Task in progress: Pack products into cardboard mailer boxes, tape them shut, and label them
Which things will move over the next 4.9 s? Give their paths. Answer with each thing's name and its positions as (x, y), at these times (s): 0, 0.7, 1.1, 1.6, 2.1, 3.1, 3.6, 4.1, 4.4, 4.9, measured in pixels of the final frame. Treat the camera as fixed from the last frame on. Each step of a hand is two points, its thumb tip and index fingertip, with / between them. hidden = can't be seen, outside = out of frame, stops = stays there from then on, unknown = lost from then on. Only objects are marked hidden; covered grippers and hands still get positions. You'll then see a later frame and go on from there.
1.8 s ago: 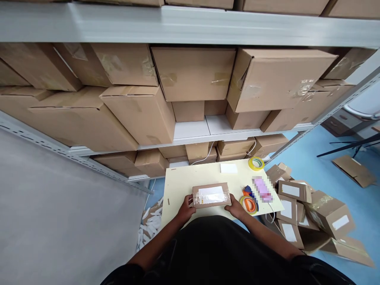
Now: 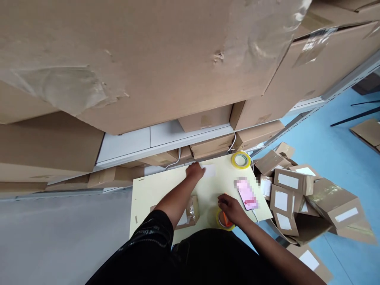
white adhesive label: (208, 171) (206, 170) (210, 171) (218, 170) (210, 173) (193, 174) (191, 176) (172, 177) (162, 193) (129, 236)
stack of white labels: (208, 172) (208, 172) (211, 172) (219, 171) (217, 176) (212, 170) stops
left hand: (205, 169)/(200, 168) (199, 169)/(197, 171) (207, 169)/(204, 174) (218, 172)/(213, 176) (207, 172)/(203, 175) (192, 174)/(191, 180) (185, 178)/(185, 182) (166, 182)/(167, 185) (156, 202)/(161, 201) (98, 261)/(115, 250)
right hand: (220, 204)/(217, 200) (217, 204)/(214, 200) (218, 183)/(217, 183) (221, 173)/(220, 173) unknown

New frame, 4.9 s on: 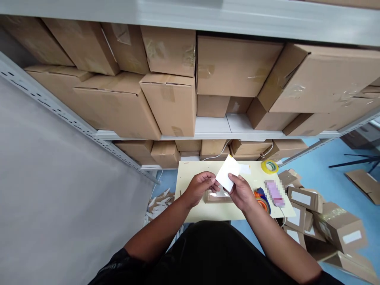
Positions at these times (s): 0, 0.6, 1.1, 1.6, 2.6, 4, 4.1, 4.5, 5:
white adhesive label: (228, 173) (237, 181) (247, 182) (234, 181) (229, 178) (222, 180) (221, 183) (215, 186) (219, 188)
left hand: (216, 179)/(216, 181) (227, 186)/(226, 190) (243, 187)/(241, 192) (239, 185)/(237, 189) (237, 188)/(234, 191) (148, 228)/(145, 232) (145, 226)/(141, 230) unknown
right hand: (228, 173)/(227, 172) (237, 182)/(233, 181) (246, 181)/(240, 185) (241, 192)/(236, 189) (236, 196)/(230, 187) (224, 176)/(226, 176) (224, 178)/(226, 178) (223, 182)/(225, 184) (225, 190)/(226, 191)

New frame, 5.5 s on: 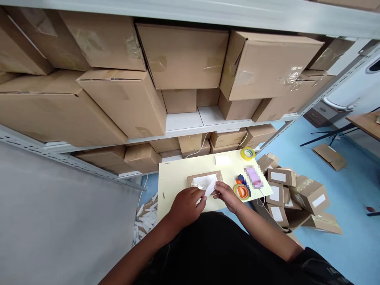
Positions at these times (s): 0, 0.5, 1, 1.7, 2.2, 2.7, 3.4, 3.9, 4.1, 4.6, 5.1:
small taped cardboard mailer box: (204, 182) (204, 182) (204, 182) (205, 184) (203, 178) (255, 166) (327, 194) (316, 198) (299, 210) stops
white adhesive label: (210, 187) (205, 185) (208, 184) (205, 184) (203, 178) (253, 166) (333, 194) (326, 199) (312, 217) stops
left hand: (204, 196)/(203, 200) (193, 189)/(192, 196) (197, 187)/(196, 192) (194, 186)/(188, 181) (194, 181)/(192, 175) (254, 164)/(247, 157) (361, 185)/(345, 181) (355, 187)/(338, 181) (345, 184)/(331, 183) (308, 195)/(298, 195) (254, 211)/(248, 207)
right hand: (213, 186)/(213, 186) (217, 188)/(220, 192) (219, 186)/(220, 190) (218, 182)/(221, 183) (221, 179)/(221, 176) (293, 176)/(286, 174) outside outside outside/(376, 227) (365, 233)/(354, 232) (296, 218)/(290, 218)

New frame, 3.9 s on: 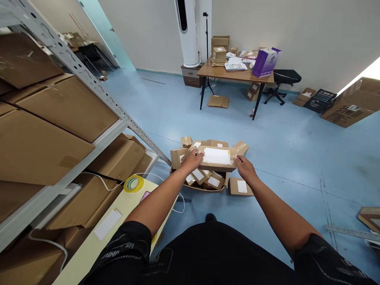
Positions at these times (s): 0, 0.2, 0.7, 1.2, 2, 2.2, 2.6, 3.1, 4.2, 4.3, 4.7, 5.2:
small taped cardboard mailer box: (217, 157) (218, 176) stops
white adhesive label: (217, 156) (220, 177) (220, 177) (220, 177) hidden hidden hidden hidden hidden hidden hidden hidden
left hand: (203, 152)/(199, 150) (198, 154)/(197, 157) (177, 200)/(179, 201) outside outside outside outside unknown
right hand: (236, 157)/(234, 157) (235, 159)/(234, 161) (233, 170)/(232, 173) (191, 221)/(193, 220) outside outside outside outside outside unknown

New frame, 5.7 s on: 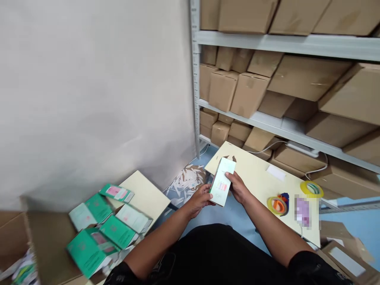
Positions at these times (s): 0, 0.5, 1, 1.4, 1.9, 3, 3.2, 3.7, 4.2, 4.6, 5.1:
green and white product box: (222, 181) (259, 170) (256, 162) (255, 166) (252, 164) (251, 164) (252, 165) (251, 165) (251, 164) (256, 158) (260, 155)
white bottle with shiny lid: hidden hidden hidden hidden hidden (252, 163) (253, 163) (251, 163) (260, 151) (269, 138) (284, 148)
left hand: (214, 195)/(215, 187) (249, 181)/(246, 173) (258, 160)/(258, 153) (254, 164)/(252, 162) (253, 158)/(251, 156) (248, 161)/(253, 158) (250, 168)/(253, 157) (248, 170)/(253, 158) (249, 167)/(252, 156) (260, 151)/(255, 139) (274, 151)/(278, 156)
right hand: (225, 173)/(223, 171) (258, 173)/(260, 168) (252, 170)/(256, 164) (251, 172)/(254, 167) (257, 165)/(258, 169) (256, 165)/(255, 165) (252, 166)/(255, 165) (250, 164)/(254, 164) (263, 151)/(268, 150) (285, 131)/(288, 136) (295, 140)/(281, 140)

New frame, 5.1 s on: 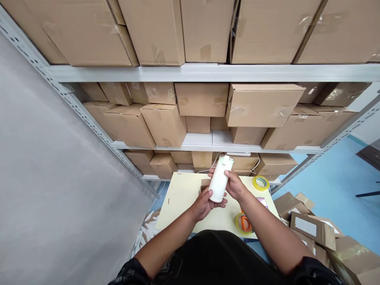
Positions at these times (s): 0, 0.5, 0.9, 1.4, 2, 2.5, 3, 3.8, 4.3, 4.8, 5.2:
green and white product box: (205, 186) (205, 186) (205, 186) (205, 186) (205, 186) (205, 186) (205, 186) (205, 186) (205, 186) (207, 191) (207, 197)
white bottle with shiny lid: (220, 179) (231, 188) (222, 188) (204, 186) (201, 189) (196, 190) (197, 194) (195, 190) (207, 190) (228, 174) (212, 183)
left hand: (212, 190)/(221, 187) (223, 199)/(232, 197) (218, 200)/(221, 192) (199, 200)/(204, 192) (184, 192)/(203, 204) (186, 197)/(202, 200) (186, 198)/(203, 201) (185, 192)/(195, 188) (198, 199)/(206, 192) (205, 194)/(207, 188) (206, 200)/(205, 187)
right hand: (224, 169)/(216, 168) (239, 174)/(226, 175) (228, 174)/(219, 179) (210, 175)/(204, 175) (206, 175)/(205, 180) (198, 182)/(201, 179) (199, 184)/(202, 179) (189, 198)/(200, 178) (211, 180)/(213, 178) (232, 168)/(237, 166) (215, 181)/(221, 174)

